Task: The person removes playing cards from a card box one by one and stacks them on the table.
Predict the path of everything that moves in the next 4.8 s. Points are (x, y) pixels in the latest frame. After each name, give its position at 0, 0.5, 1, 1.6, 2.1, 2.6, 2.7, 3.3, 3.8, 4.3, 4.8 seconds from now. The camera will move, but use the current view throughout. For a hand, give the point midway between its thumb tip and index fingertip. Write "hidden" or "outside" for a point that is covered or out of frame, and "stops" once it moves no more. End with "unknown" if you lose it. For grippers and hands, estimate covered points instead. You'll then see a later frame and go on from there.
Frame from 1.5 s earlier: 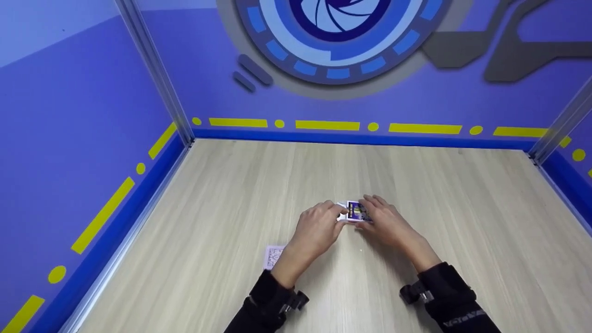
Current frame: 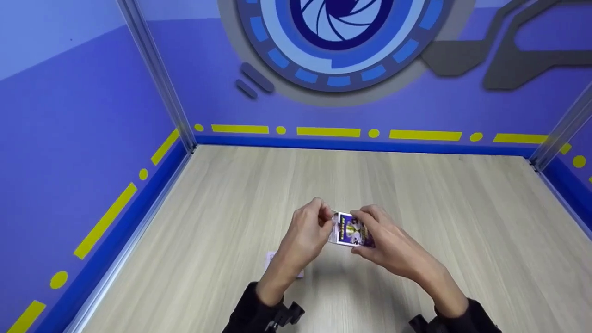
purple playing card box: (353, 229) (354, 231) (354, 232) (361, 227) (360, 228) (365, 225) stops
pink-backed playing card: hidden hidden (354, 215) (345, 209) (347, 213) (330, 219) (322, 229) (309, 252) (312, 255) (317, 257) (320, 257)
left hand: (335, 224) (337, 228) (336, 229) (330, 218) (331, 232) (304, 232) (296, 239) (288, 258) (288, 266) (288, 270) (296, 270)
right hand: (355, 235) (355, 236) (355, 238) (361, 233) (360, 234) (367, 231) stops

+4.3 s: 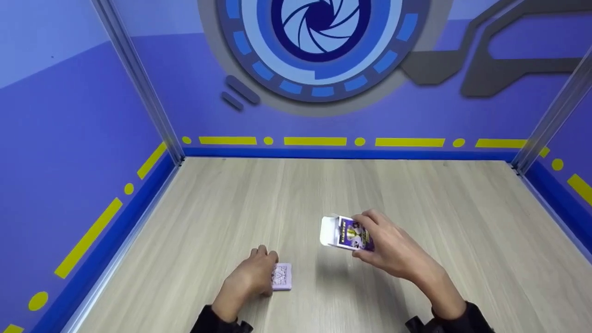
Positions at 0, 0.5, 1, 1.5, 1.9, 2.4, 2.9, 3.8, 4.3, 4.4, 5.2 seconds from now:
purple playing card box: (352, 234) (352, 235) (352, 235) (351, 236) (347, 238) (334, 248) (331, 251) (334, 248) (336, 247) (336, 247) (340, 243)
left hand: (275, 282) (283, 282) (280, 280) (289, 270) (304, 243) (312, 246) (314, 249) (308, 240) (304, 243) (304, 245) (305, 252)
right hand: (355, 239) (355, 239) (354, 241) (354, 242) (348, 244) (335, 253) (332, 255) (335, 253) (337, 251) stops

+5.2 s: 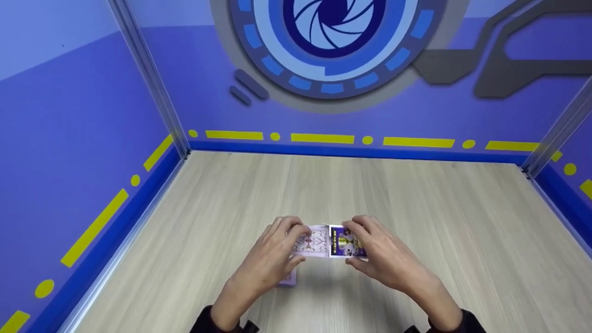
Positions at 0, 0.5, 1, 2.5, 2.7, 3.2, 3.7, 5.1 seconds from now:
purple playing card box: (347, 241) (358, 231) (370, 224) (368, 226) (368, 226) (369, 226) (367, 228) (333, 253)
pink-backed playing card: (312, 240) (286, 242) (278, 256) (283, 272) stops
left hand: (311, 249) (284, 242) (275, 257) (279, 278) (278, 278) (280, 279) (300, 244) (318, 251)
right hand: (347, 247) (361, 237) (373, 231) (371, 232) (370, 233) (371, 233) (369, 235) (335, 257)

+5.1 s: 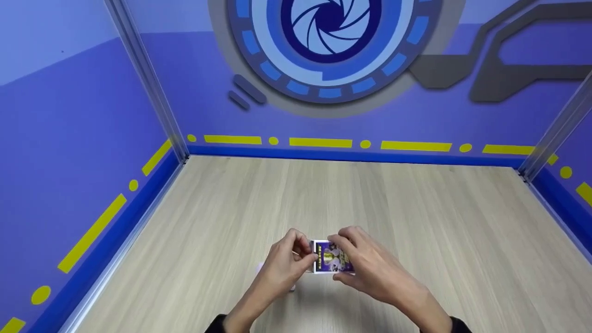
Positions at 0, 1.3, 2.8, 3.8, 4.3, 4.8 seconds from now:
purple playing card box: (331, 257) (339, 250) (356, 234) (362, 229) stops
pink-backed playing card: hidden (307, 250) (284, 246) (283, 273) (284, 276) (288, 277)
left hand: (316, 255) (308, 244) (287, 248) (283, 278) (283, 281) (293, 283)
right hand: (333, 262) (339, 255) (358, 240) (365, 236) stops

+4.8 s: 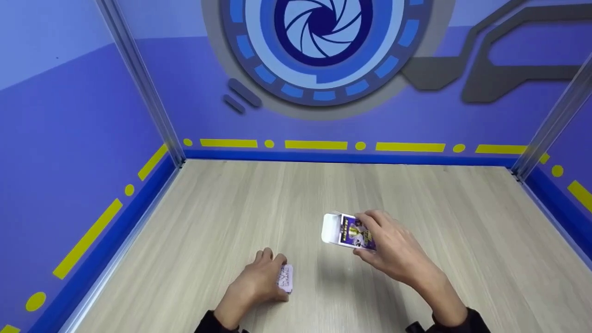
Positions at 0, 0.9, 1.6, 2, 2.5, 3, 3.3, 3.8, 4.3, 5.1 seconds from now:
purple playing card box: (355, 232) (356, 231) (352, 233) (338, 245) (330, 252) (330, 252) (335, 247) (336, 246) (348, 235) (366, 221)
pink-backed playing card: hidden hidden hidden hidden hidden (286, 252) (283, 248) (285, 247) (277, 244) (269, 269)
left hand: (290, 285) (292, 281) (306, 245) (316, 250) (312, 250) (309, 249) (302, 239) (309, 252) (301, 246) (276, 274)
right hand: (358, 237) (358, 237) (355, 238) (341, 250) (330, 257) (331, 256) (335, 253) (336, 252) (350, 241) (369, 228)

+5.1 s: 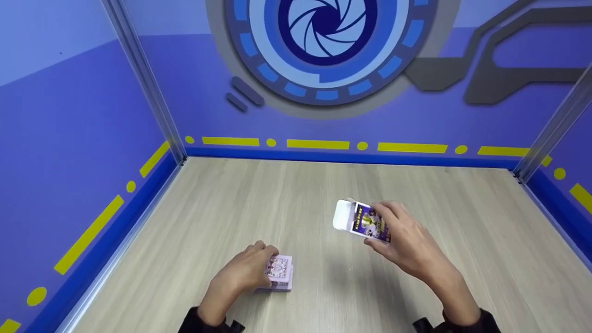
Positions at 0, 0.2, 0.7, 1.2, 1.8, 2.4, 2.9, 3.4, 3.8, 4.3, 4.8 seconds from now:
purple playing card box: (367, 221) (369, 221) (367, 222) (366, 223) (366, 223) (365, 225) (352, 236) (338, 250) (331, 256) stops
pink-backed playing card: (276, 268) (278, 271) (284, 278) (284, 278) (284, 278) (277, 276) stops
left hand: (277, 272) (278, 276) (281, 283) (280, 281) (279, 281) (287, 271) (304, 253) (313, 254) (313, 258) (311, 260) (308, 251)
right hand: (371, 228) (372, 228) (370, 229) (369, 230) (368, 230) (367, 231) (354, 241) (339, 255) (332, 261) stops

